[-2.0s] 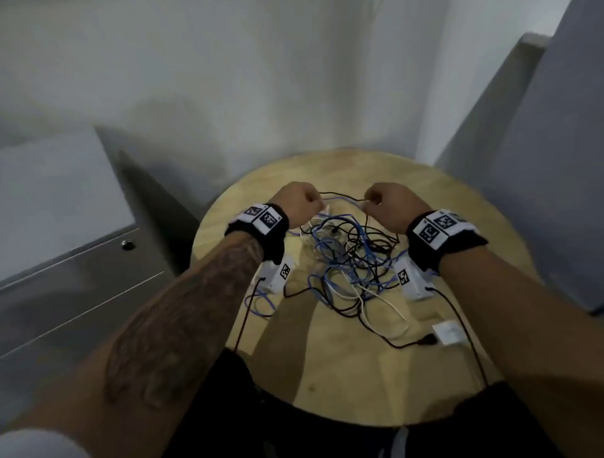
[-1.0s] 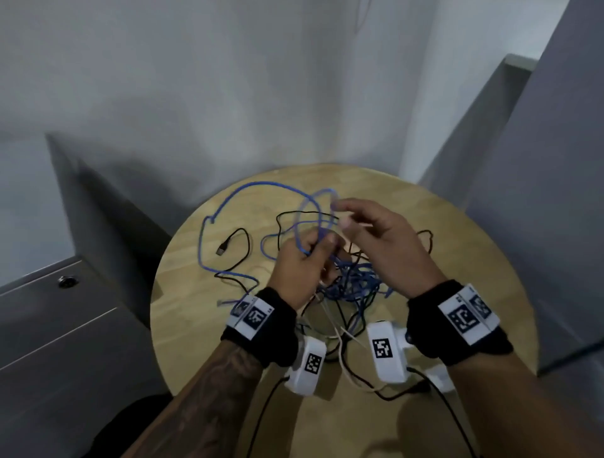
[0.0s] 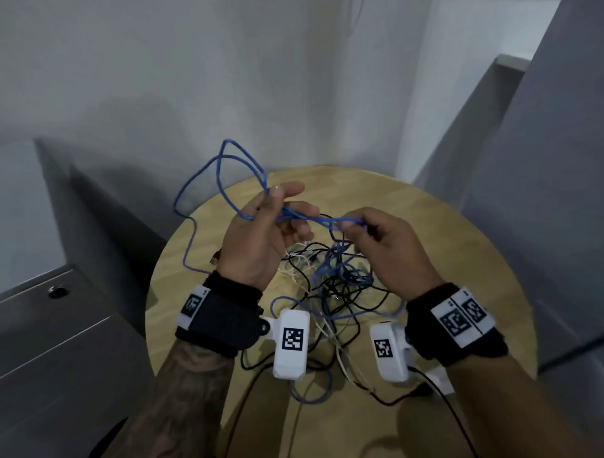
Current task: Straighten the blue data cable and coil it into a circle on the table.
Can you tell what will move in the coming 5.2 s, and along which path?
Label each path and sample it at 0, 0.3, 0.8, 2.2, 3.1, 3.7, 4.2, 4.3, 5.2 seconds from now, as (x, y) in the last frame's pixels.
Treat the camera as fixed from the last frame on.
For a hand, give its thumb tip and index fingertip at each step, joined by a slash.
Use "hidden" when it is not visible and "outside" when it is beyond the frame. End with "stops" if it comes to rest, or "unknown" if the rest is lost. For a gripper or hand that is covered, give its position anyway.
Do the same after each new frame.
blue data cable: (255, 194) (340, 167) (389, 152) (401, 197) (381, 220) (366, 205) (467, 171) (490, 167) (442, 184)
tangle of black, white and blue cables: (335, 281) (335, 281) (335, 281) (335, 281) (335, 281) (335, 281) (352, 289) (350, 288) (335, 288)
left hand: (279, 190)/(301, 190) (261, 213)/(275, 219) (374, 260)/(373, 257) (341, 236)/(316, 196) (377, 238)/(361, 219) (342, 158)/(356, 156) (353, 253)/(364, 255) (338, 248)/(348, 246) (309, 248)/(314, 250)
right hand: (344, 223)/(338, 218) (431, 189)/(420, 197) (438, 134)/(418, 156) (396, 170)/(403, 203) (374, 194)/(408, 220) (351, 226)/(341, 215) (440, 154)/(432, 168) (469, 151)/(465, 168) (424, 173)/(409, 179)

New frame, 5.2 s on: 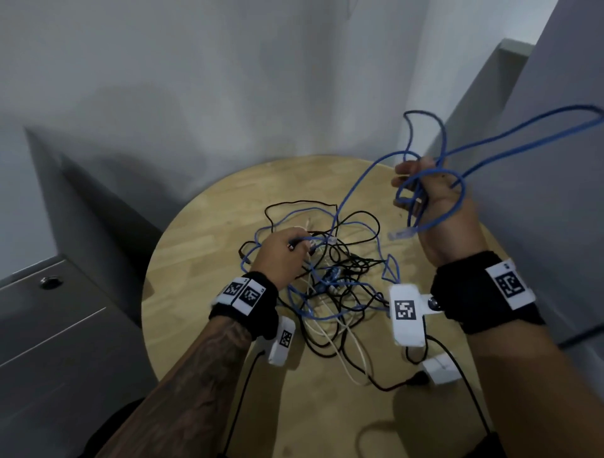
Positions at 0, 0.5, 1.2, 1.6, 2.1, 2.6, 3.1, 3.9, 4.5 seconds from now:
blue data cable: (442, 172) (411, 193) (368, 209) (462, 183) (442, 177) (416, 187) (323, 205) (246, 205) (260, 215)
tangle of black, white and blue cables: (332, 279) (334, 276) (334, 275) (336, 274) (344, 277) (332, 287) (332, 287) (333, 279) (322, 281)
left hand: (306, 238)/(311, 241) (302, 219)/(313, 227) (303, 213)/(314, 211) (315, 240)/(306, 231) (349, 242)/(356, 228) (343, 209)/(312, 174) (312, 227)/(325, 237) (229, 200)/(247, 205) (245, 209)/(259, 211)
right hand: (424, 160)/(408, 166) (371, 205)/(380, 203) (364, 226)/(376, 244) (432, 186)/(437, 187) (407, 175)/(407, 180) (379, 192)/(384, 194) (308, 252)/(306, 196) (358, 313)/(359, 319) (385, 358)/(393, 348)

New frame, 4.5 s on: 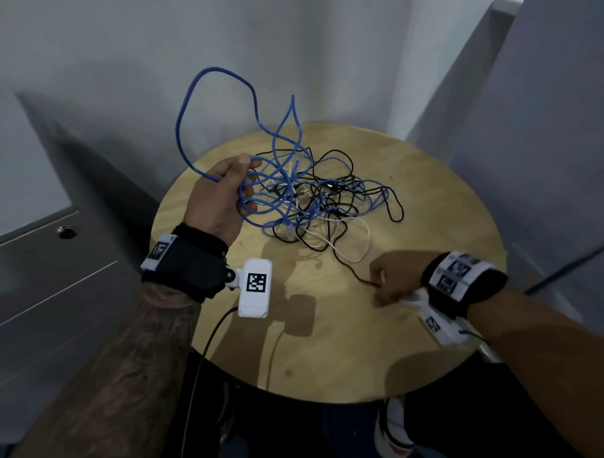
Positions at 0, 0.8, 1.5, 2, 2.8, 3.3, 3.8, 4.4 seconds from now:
blue data cable: (260, 165) (306, 196) (335, 256) (336, 182) (300, 220) (324, 215) (272, 214) (304, 204)
white charger plug: (415, 298) hidden hidden hidden hidden hidden (409, 227) (409, 227)
left hand: (246, 158)/(258, 162) (308, 192)/(315, 201) (295, 202)/(303, 197) (298, 194)/(291, 228) (277, 203)/(290, 204) (316, 224)/(337, 234) (265, 190)/(279, 186) (298, 202)/(314, 198)
right hand: (374, 297)/(382, 289) (349, 185)/(345, 186) (333, 198)/(329, 170) (349, 171)/(351, 178) (312, 225)/(314, 237) (340, 179)/(338, 181) (292, 252)/(297, 270) (327, 206)/(320, 222)

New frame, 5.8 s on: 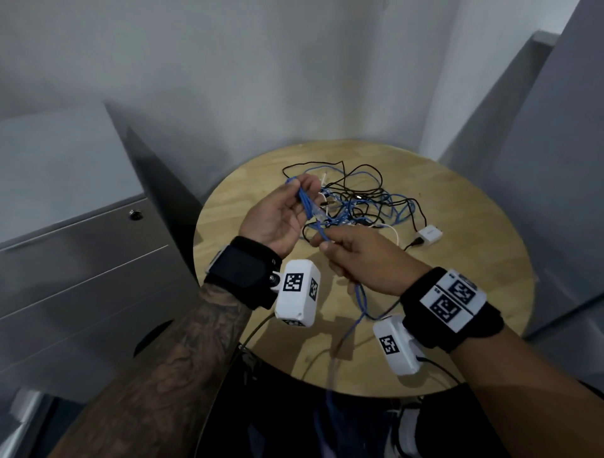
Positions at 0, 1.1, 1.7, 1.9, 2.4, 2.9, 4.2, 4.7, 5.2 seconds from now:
blue data cable: (311, 210) (300, 203) (340, 220) (341, 222) (300, 193) (290, 198) (299, 211) (324, 221) (325, 234)
left hand: (295, 184)/(306, 180) (289, 180)/(303, 178) (335, 216)/(333, 236) (337, 213)/(342, 236) (283, 174)/(290, 169) (279, 174)/(290, 175) (300, 205)/(310, 208) (317, 216)/(309, 236) (324, 212)/(318, 235)
right hand: (322, 241)/(312, 247) (314, 249)/(309, 259) (357, 227)/(346, 210) (360, 211)/(353, 201) (339, 213)/(334, 233) (303, 244)/(306, 268) (304, 274)/(312, 284) (393, 182)/(365, 201) (333, 220)/(342, 221)

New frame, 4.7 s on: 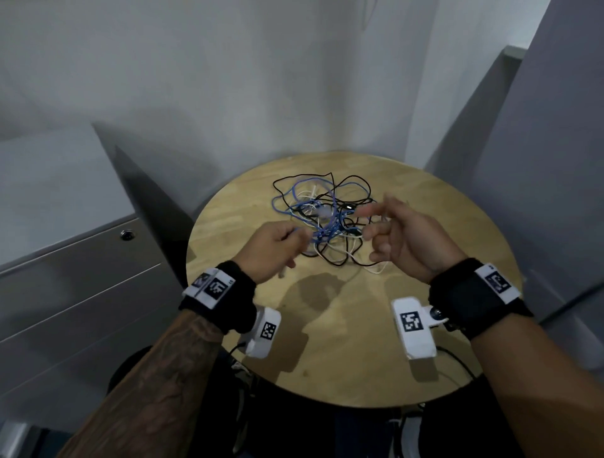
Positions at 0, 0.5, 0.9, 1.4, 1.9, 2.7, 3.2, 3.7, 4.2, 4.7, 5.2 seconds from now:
blue data cable: (316, 234) (317, 247) (319, 248) (318, 231) (308, 220) (314, 232) (328, 234) (325, 226) (344, 238) (346, 264) (332, 251)
left hand: (309, 229)/(303, 250) (315, 225)/(311, 248) (313, 219)/(300, 244) (308, 202)/(315, 225) (293, 193)/(296, 206) (300, 202)/(302, 223) (316, 208)/(319, 224) (312, 202)/(319, 219) (333, 217)/(332, 235) (357, 244)/(347, 257) (336, 234)/(338, 246)
right hand: (381, 194)/(355, 213) (325, 233)/(334, 233) (339, 226)/(332, 222) (328, 233)/(328, 237) (338, 229)/(333, 237) (353, 221)/(347, 212) (354, 214)/(351, 208) (327, 221)/(341, 200) (344, 205)/(340, 212) (396, 177)/(383, 186) (429, 160)/(416, 168)

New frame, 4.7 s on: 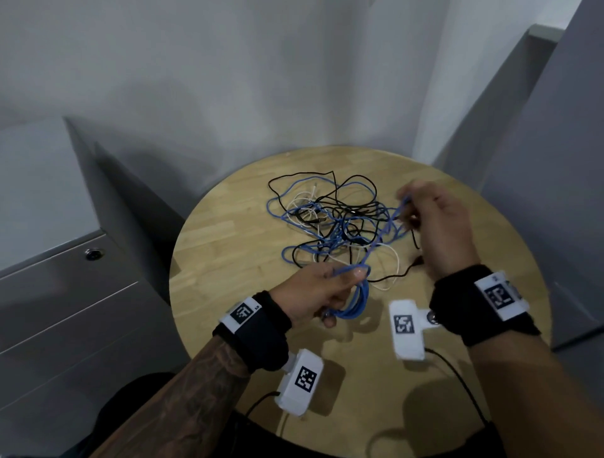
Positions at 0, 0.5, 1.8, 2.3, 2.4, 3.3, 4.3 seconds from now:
blue data cable: (351, 293) (334, 274) (329, 257) (336, 258) (337, 258) (337, 280) (327, 265)
left hand: (364, 270)/(352, 286) (339, 256)/(342, 268) (327, 239)/(336, 239) (329, 242)/(339, 245) (330, 241)/(340, 245) (347, 260)/(343, 259) (323, 243)/(333, 252)
right hand: (412, 187)/(396, 199) (453, 166)/(438, 176) (327, 233)/(343, 233) (339, 228)/(346, 229) (346, 228)/(354, 233) (382, 199)/(375, 216) (321, 263)/(316, 274)

